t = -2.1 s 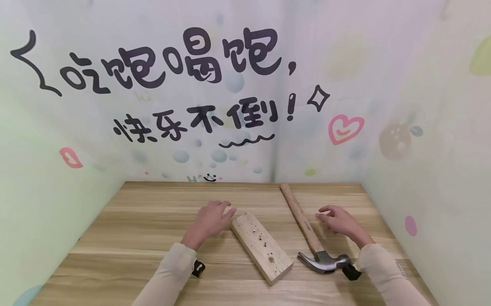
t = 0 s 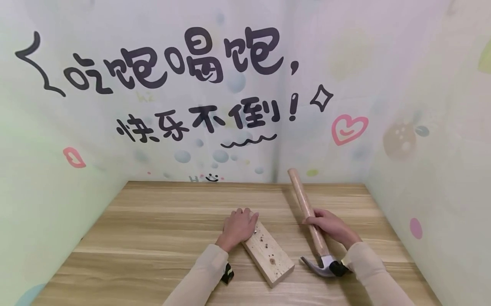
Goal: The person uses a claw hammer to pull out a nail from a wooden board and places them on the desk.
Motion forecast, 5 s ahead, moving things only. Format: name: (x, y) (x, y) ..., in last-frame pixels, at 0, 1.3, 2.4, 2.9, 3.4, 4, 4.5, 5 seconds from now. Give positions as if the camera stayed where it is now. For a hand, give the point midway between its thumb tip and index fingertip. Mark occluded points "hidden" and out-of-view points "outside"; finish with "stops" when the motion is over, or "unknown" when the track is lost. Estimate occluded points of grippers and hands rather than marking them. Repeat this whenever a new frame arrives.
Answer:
claw hammer with wooden handle: (315, 228) (325, 223) (288, 218) (270, 217) (265, 215) (267, 215) (294, 222) (293, 224)
right hand: (304, 223) (312, 217) (272, 213) (254, 213) (249, 210) (251, 211) (279, 218) (279, 222)

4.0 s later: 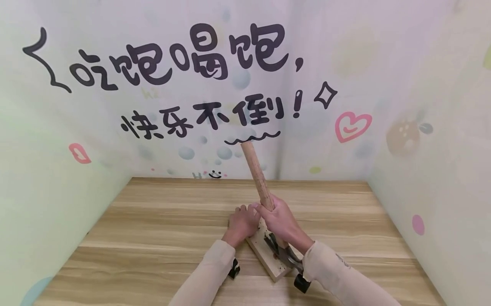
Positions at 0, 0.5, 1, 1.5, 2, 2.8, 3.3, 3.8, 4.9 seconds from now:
claw hammer with wooden handle: (271, 211) (298, 217) (298, 220) (301, 219) (305, 217) (306, 210) (306, 210) (304, 212) (298, 221)
small metal nail: hidden hidden hidden hidden (277, 237) (276, 233) (275, 233) (270, 235) (232, 239)
left hand: (256, 209) (256, 209) (256, 209) (255, 209) (253, 205) (259, 220) (268, 234) (268, 243) (232, 243)
right hand: (255, 207) (283, 213) (283, 217) (286, 217) (292, 214) (292, 208) (290, 206) (288, 207) (284, 219)

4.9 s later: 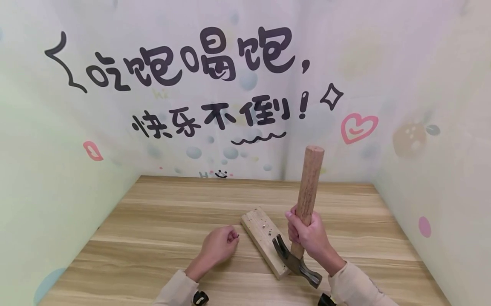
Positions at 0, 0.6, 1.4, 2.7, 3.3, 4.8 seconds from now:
claw hammer with wooden handle: (303, 219) (302, 219) (298, 214) (285, 208) (274, 208) (294, 209)
left hand: (237, 241) (229, 242) (235, 229) (255, 210) stops
right hand: (289, 217) (288, 215) (284, 212) (272, 206) (260, 205) (277, 209)

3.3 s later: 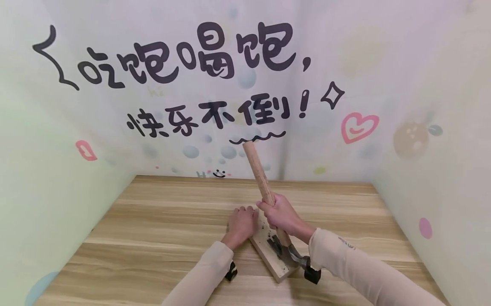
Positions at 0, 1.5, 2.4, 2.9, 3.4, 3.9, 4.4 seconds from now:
claw hammer with wooden handle: (273, 210) (294, 211) (298, 208) (302, 204) (306, 201) stops
left hand: (254, 212) (254, 211) (254, 211) (253, 208) (258, 209) (269, 222) (276, 234)
right hand: (259, 206) (277, 211) (282, 205) (286, 202) (290, 201) stops

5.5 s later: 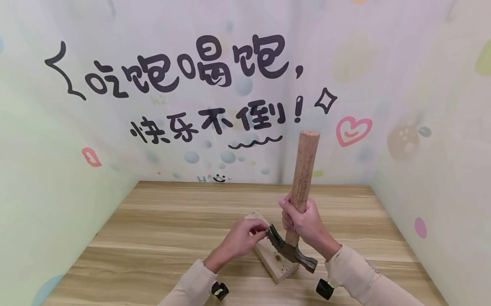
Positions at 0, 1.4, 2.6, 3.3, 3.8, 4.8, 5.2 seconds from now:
claw hammer with wooden handle: (298, 207) (288, 219) (288, 219) (287, 218) (288, 217) (273, 209) (261, 207)
small metal nail: (267, 231) (220, 239) (218, 243) hidden hidden hidden hidden
left hand: (268, 233) (221, 239) (219, 244) (229, 229) (249, 214) (252, 216) (250, 218)
right hand: (281, 205) (273, 218) (272, 219) (272, 217) (273, 216) (257, 207) (246, 207)

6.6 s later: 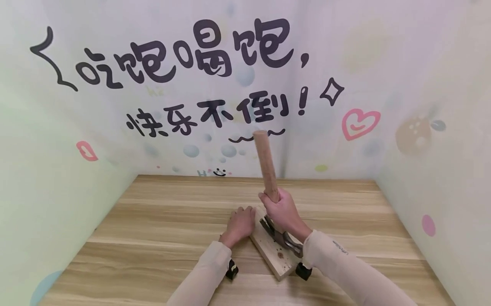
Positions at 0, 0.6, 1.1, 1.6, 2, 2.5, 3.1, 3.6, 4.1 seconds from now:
claw hammer with wooden handle: (274, 198) (282, 204) (284, 205) (287, 205) (293, 200) (297, 200) (301, 200) stops
left hand: (254, 210) (253, 209) (253, 210) (252, 210) (252, 209) (254, 208) (265, 218) (272, 225) (273, 234)
right hand: (260, 198) (267, 203) (269, 205) (272, 204) (277, 200) (282, 200) (287, 199) (284, 200) (283, 202)

